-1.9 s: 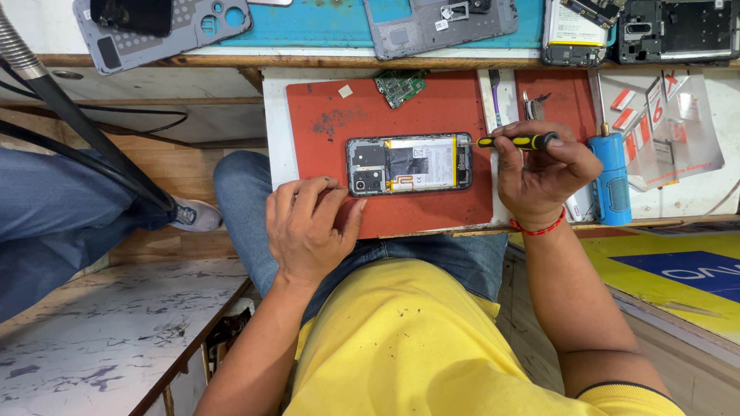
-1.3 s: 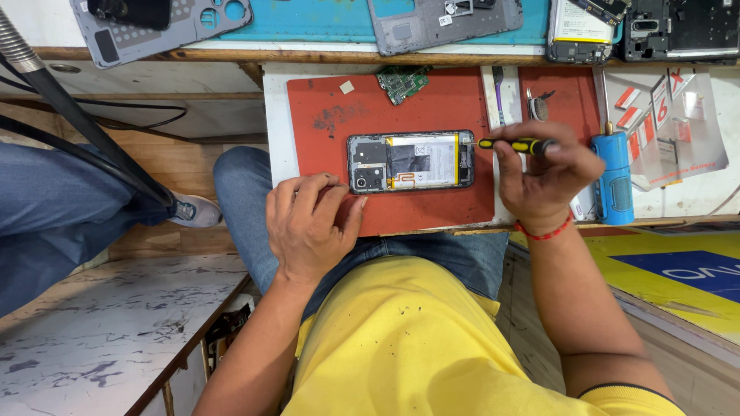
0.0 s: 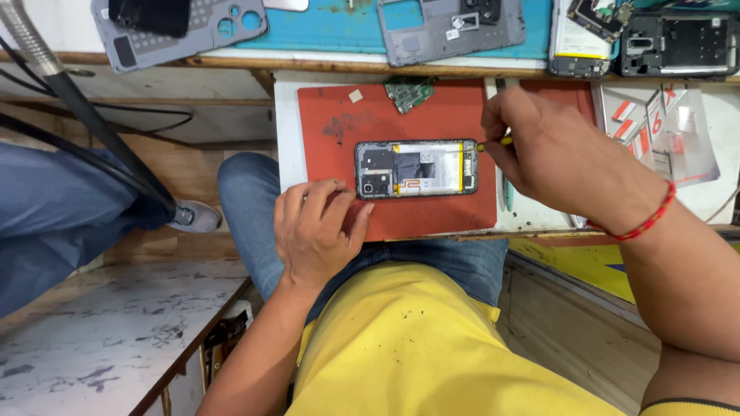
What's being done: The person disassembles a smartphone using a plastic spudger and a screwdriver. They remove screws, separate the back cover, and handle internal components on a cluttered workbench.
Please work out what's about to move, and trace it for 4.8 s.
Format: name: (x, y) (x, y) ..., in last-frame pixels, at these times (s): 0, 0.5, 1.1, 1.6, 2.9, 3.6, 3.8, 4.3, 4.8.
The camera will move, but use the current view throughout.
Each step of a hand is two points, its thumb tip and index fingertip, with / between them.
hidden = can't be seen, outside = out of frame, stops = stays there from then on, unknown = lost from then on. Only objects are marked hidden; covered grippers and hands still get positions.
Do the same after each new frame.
yellow and black screwdriver: (502, 141) hidden hidden hidden hidden (534, 206) (548, 210) (544, 209) (543, 207)
right hand: (486, 143)/(498, 116) (503, 35)/(499, 33) (454, 45)/(461, 42) (482, 184)/(488, 179) (481, 196)/(474, 184) (516, 206)/(573, 206) (532, 204)/(589, 219) (522, 205)/(577, 216) (522, 203)/(579, 213)

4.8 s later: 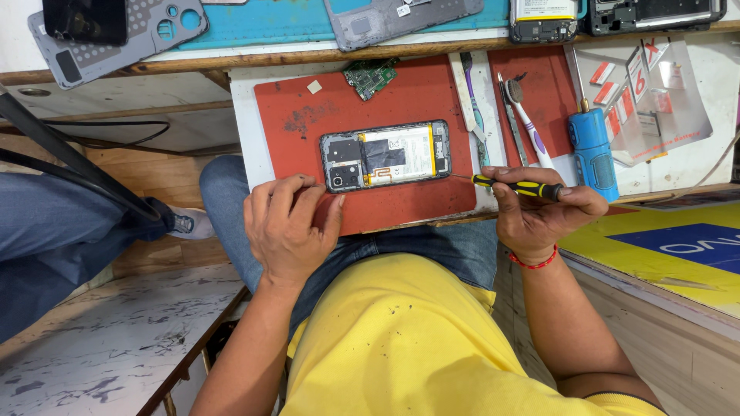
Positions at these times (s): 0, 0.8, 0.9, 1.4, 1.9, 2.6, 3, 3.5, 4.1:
yellow and black screwdriver: (518, 186) (491, 188) (485, 185) (467, 172) (478, 163) (483, 164) (484, 156) (486, 157) (475, 149)
right hand: (497, 184)/(554, 190) (474, 189)/(526, 191) (467, 189)/(514, 184) (463, 185)/(469, 166) (464, 178)/(480, 169) (470, 176)/(486, 161) (472, 160)/(482, 151) (474, 162)/(483, 153) (458, 164)/(478, 149)

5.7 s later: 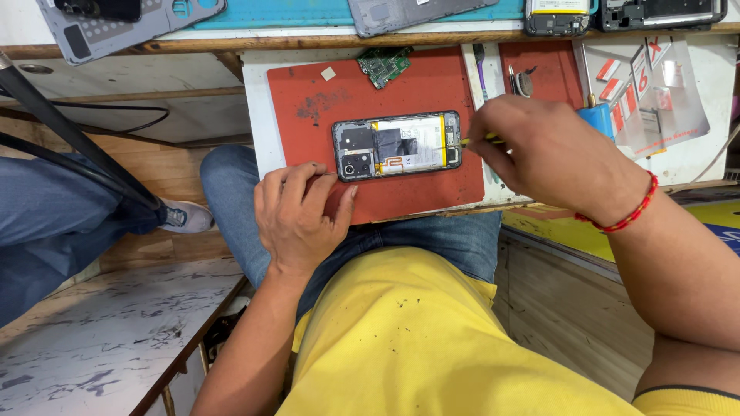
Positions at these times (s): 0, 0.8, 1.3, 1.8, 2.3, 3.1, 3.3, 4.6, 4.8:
yellow and black screwdriver: (488, 138) (513, 142) (504, 148) (508, 132) (505, 125) (491, 108) (486, 111) (501, 96) (499, 95)
right hand: (477, 150)/(484, 137) (501, 140)/(520, 132) (496, 155)/(505, 141) (483, 142)/(504, 125) (488, 135)/(502, 119) (468, 116)/(487, 96) (471, 118)/(485, 101) (483, 104)/(498, 83) (481, 113)/(494, 92)

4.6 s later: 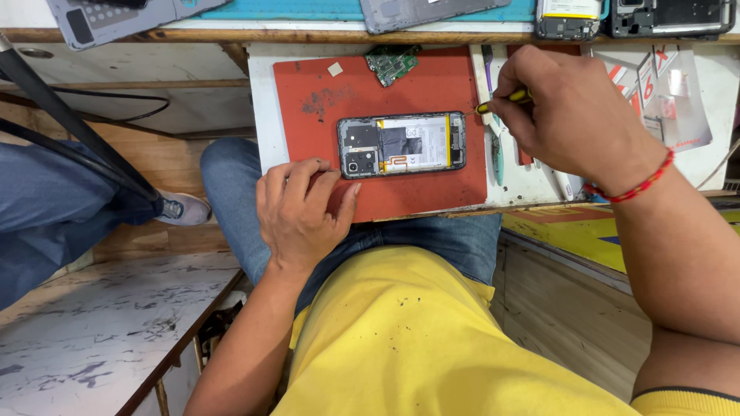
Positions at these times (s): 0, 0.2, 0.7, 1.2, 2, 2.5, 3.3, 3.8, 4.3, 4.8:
yellow and black screwdriver: (509, 99) (507, 98) (405, 153) (555, 33) outside outside (363, 138) (352, 145) (375, 129) (381, 111)
right hand: (490, 107)/(507, 87) (488, 116)/(503, 95) (401, 159)/(409, 147) outside outside outside (365, 142)/(363, 129) (358, 145)/(348, 137) (364, 127)/(356, 118) (385, 117)/(411, 72)

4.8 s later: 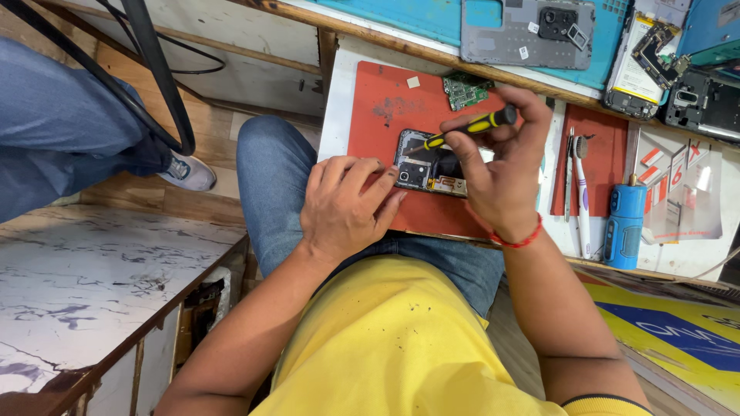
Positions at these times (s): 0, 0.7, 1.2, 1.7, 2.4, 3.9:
yellow and black screwdriver: (460, 131) (448, 138) (431, 147) (445, 145) (463, 144) (561, 180)
right hand: (456, 136)/(497, 102) (434, 147)/(481, 135) (407, 149)/(437, 137) (421, 149)/(418, 119) (468, 153)/(470, 142) (467, 210)/(465, 138)

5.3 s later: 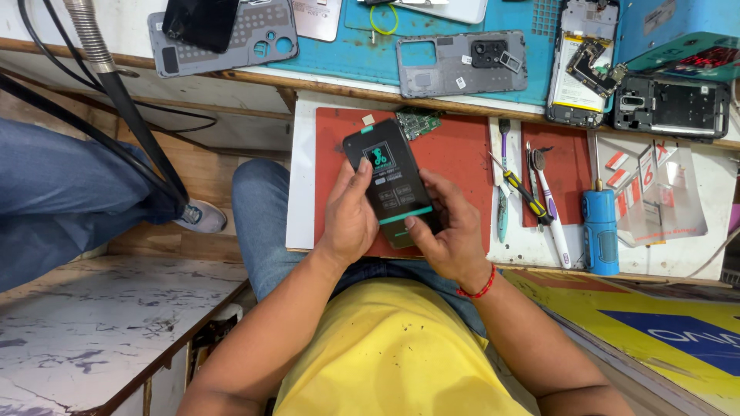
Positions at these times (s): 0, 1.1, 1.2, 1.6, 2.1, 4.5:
smartphone with its back cover off: (391, 183) (362, 193) (352, 198) (337, 195) (369, 195) hidden
left hand: (363, 160)/(380, 140) (358, 190)/(388, 160) (350, 195)/(377, 161) (334, 187)/(348, 169) (365, 189)/(378, 174) unknown
right hand: (410, 217)/(428, 171) (416, 61)/(417, 50) (395, 38)/(395, 29) (399, 34)/(406, 33) (403, 169)/(396, 171) (460, 223)/(471, 222)

